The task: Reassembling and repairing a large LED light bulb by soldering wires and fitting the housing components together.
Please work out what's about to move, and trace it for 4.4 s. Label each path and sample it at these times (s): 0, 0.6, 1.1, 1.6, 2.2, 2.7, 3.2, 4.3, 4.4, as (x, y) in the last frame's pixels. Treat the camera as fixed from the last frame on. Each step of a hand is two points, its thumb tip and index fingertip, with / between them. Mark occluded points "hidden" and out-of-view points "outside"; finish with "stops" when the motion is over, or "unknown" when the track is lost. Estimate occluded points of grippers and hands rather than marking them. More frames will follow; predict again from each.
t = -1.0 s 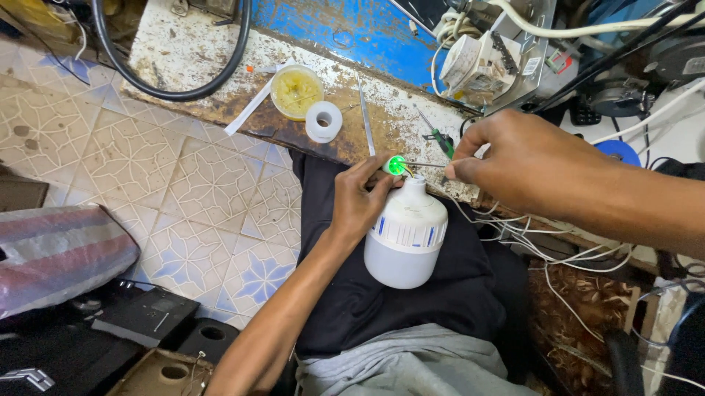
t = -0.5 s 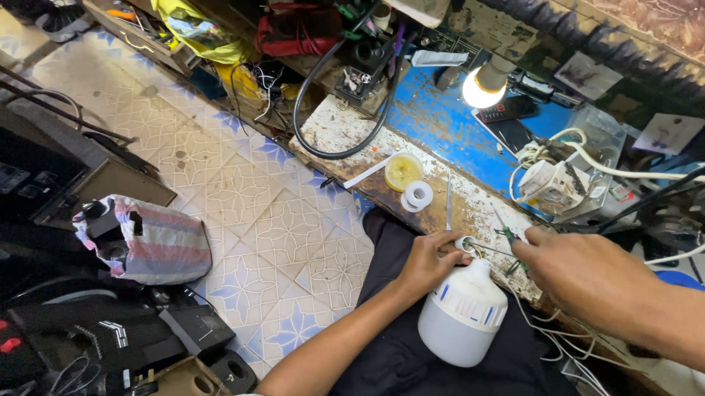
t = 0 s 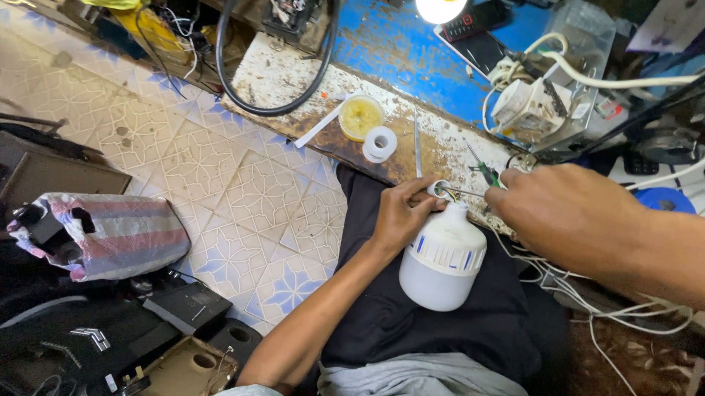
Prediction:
long screwdriver with purple handle: (483, 196) (484, 195) (490, 199) (468, 198) (493, 198) (518, 206) (481, 180) (461, 160) (461, 160)
right hand: (524, 214)/(517, 214) (493, 194)/(501, 211) (496, 202)/(506, 207) (501, 221)/(496, 225) (491, 192)/(506, 207) (529, 221)/(553, 223) (496, 209)/(489, 190) (471, 217)/(443, 204) (471, 218)/(443, 203)

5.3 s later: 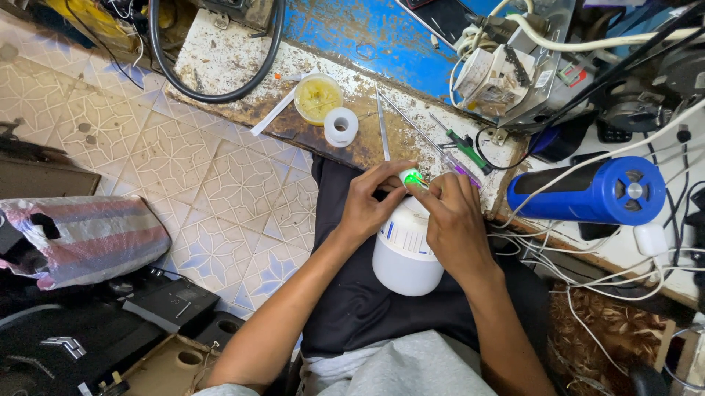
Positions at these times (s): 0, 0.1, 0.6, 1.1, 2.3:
right hand: (441, 201)/(407, 185) (438, 200)/(407, 187) (431, 196)/(422, 173) (415, 188)/(422, 168) (419, 184)/(420, 163)

